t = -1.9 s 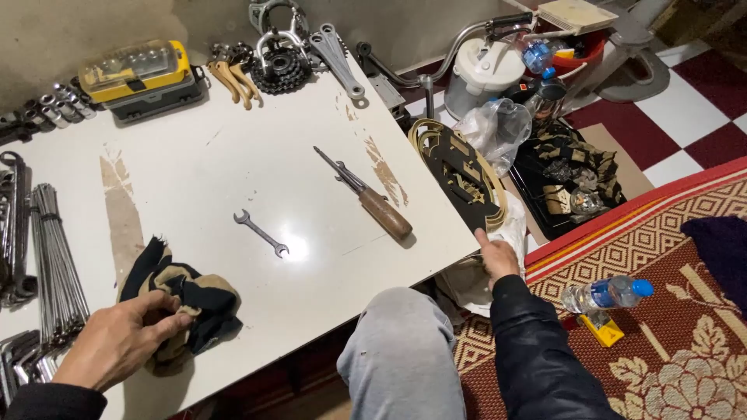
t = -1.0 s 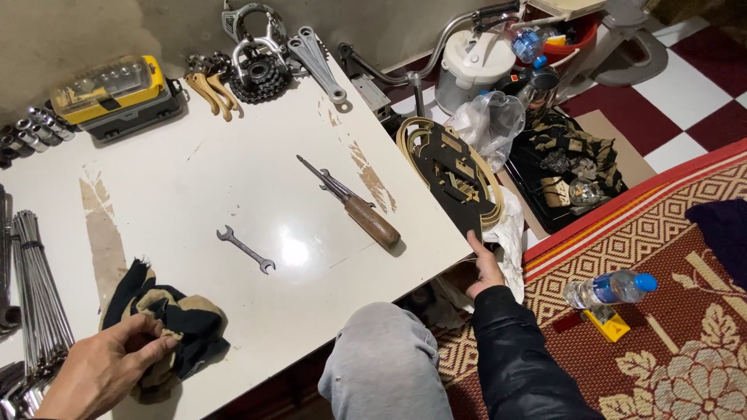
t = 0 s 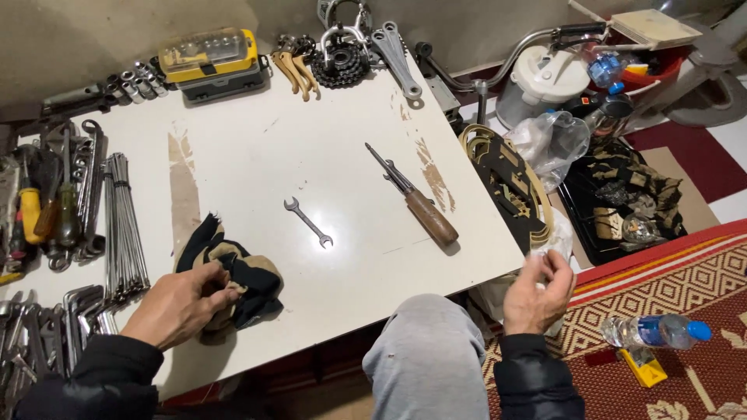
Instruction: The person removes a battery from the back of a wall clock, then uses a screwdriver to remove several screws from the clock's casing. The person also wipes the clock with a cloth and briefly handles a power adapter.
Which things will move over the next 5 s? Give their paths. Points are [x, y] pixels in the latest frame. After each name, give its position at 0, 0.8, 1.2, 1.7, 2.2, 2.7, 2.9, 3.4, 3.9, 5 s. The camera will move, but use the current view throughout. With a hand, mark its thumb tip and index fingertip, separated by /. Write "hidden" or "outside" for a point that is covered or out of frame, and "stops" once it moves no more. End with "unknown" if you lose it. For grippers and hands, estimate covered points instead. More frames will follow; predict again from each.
left hand: [235, 292]/[222, 301] [228, 297]/[215, 291] [220, 297]/[206, 290] [221, 295]/[204, 289] [218, 294]/[202, 291] [223, 294]/[208, 290] [225, 293]/[209, 291] [227, 294]/[211, 296] [226, 292]/[210, 295] [228, 293]/[211, 302]
right hand: [533, 260]/[548, 252] [405, 214]/[422, 195] [522, 258]/[533, 246] [510, 276]/[518, 260] [513, 269]/[514, 261] [549, 255]/[529, 250] [526, 238]/[530, 230] [498, 261]/[501, 232] [502, 299]/[508, 241] [526, 250]/[549, 201]

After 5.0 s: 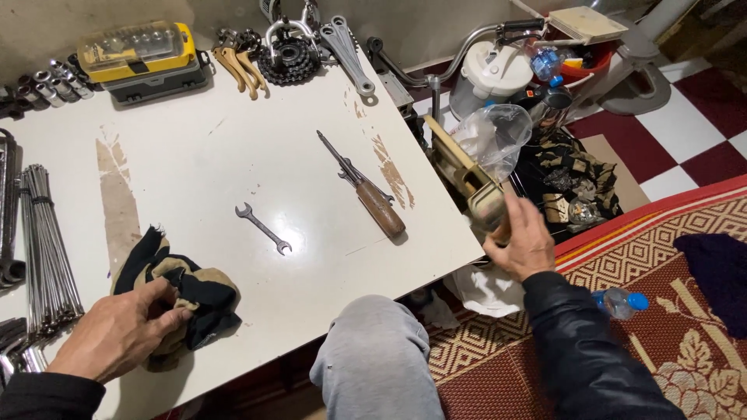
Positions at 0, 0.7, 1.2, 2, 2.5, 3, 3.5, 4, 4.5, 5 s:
gold and black wall clock: [469, 177] [511, 160] [506, 157] [544, 160] [658, 74] [441, 138] [252, 316] [229, 320] [225, 303] [231, 307]
left hand: [188, 310]/[169, 321] [186, 311]/[166, 321] [185, 315]/[168, 324] [181, 318]/[165, 328] [197, 291]/[182, 285] [25, 225]/[207, 225] [63, 306]/[80, 302] [53, 330]/[90, 283] [66, 325]/[92, 276] [82, 325]/[96, 295]
right hand: [489, 237]/[506, 189] [552, 201]/[586, 158] [538, 194]/[584, 156] [585, 146]/[630, 142] outside [607, 298]/[703, 199] outside outside outside outside

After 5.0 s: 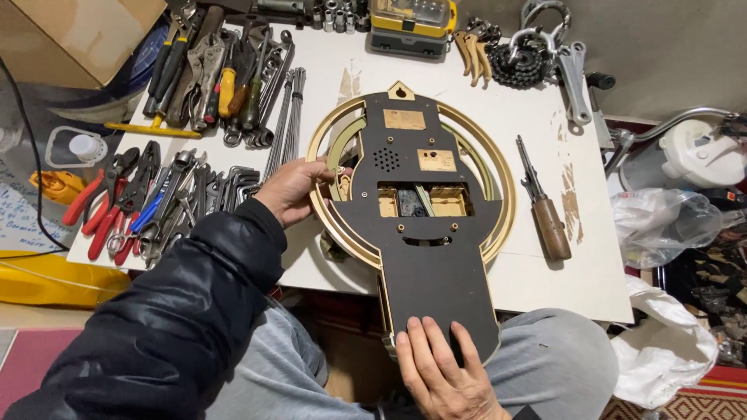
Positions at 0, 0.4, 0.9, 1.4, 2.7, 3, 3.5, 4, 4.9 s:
left hand: [326, 177]/[330, 162] [330, 165]/[330, 169] [331, 164]/[306, 145] [341, 158]/[311, 130] [365, 171]/[332, 131] [364, 175]/[335, 134] [361, 178]/[333, 139] stops
right hand: [406, 350]/[401, 333] [402, 358]/[391, 335] [443, 266]/[443, 247] [423, 209]/[431, 210] [426, 202]/[421, 190] [425, 201]/[422, 188] [423, 207]/[421, 194] [425, 214]/[425, 204] [427, 211]/[427, 207]

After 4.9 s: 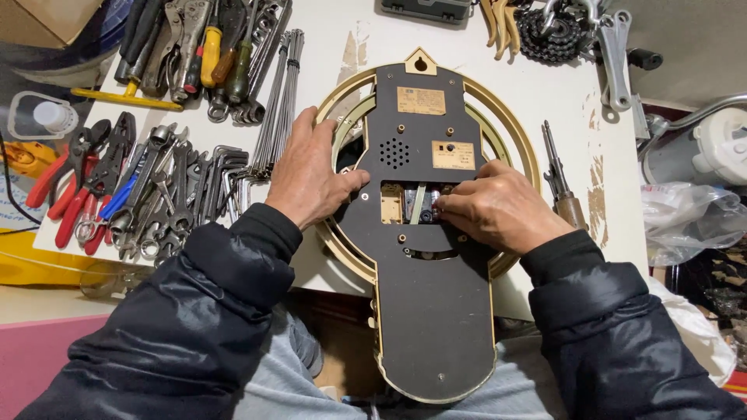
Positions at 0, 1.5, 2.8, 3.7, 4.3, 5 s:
left hand: [367, 177]/[332, 122] [366, 178]/[329, 125] [365, 179]/[327, 138] [363, 178]/[339, 139] stops
right hand: [444, 215]/[445, 210] [445, 216]/[440, 193] [447, 207]/[435, 198] [441, 224]/[442, 225] [447, 208]/[451, 210] [440, 222]/[436, 213]

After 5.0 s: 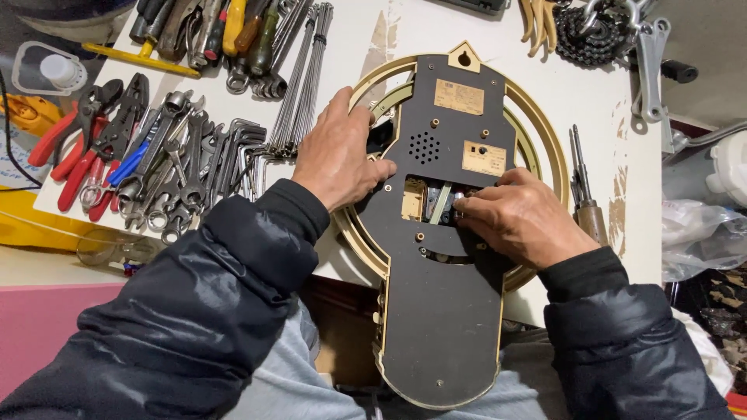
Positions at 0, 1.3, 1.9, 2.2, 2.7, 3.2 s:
red and white AA battery: [459, 205] [461, 206] [493, 183] [506, 198] [531, 252] [612, 229]
left hand: [392, 166]/[367, 121] [391, 167]/[363, 118] [396, 166]/[368, 115] [460, 196]/[464, 168] [517, 255]/[516, 238] [455, 233]/[458, 216]
right hand: [466, 220]/[463, 211] [463, 217]/[468, 213] [510, 193]/[504, 171] [520, 217]/[524, 190] [547, 260]/[539, 236] [615, 241]/[618, 232]

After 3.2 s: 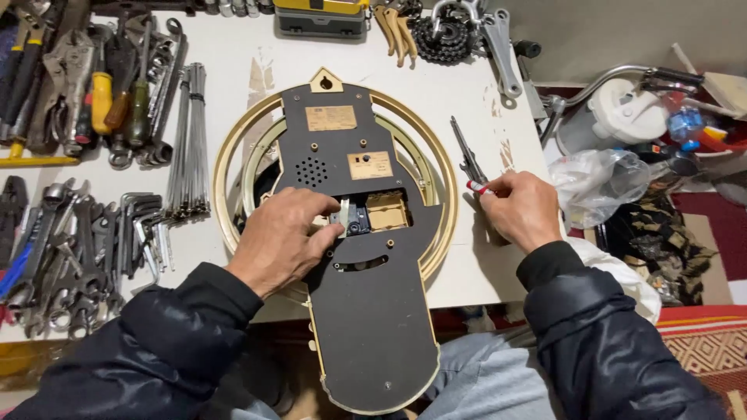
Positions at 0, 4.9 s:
left hand: [333, 227]/[334, 213] outside

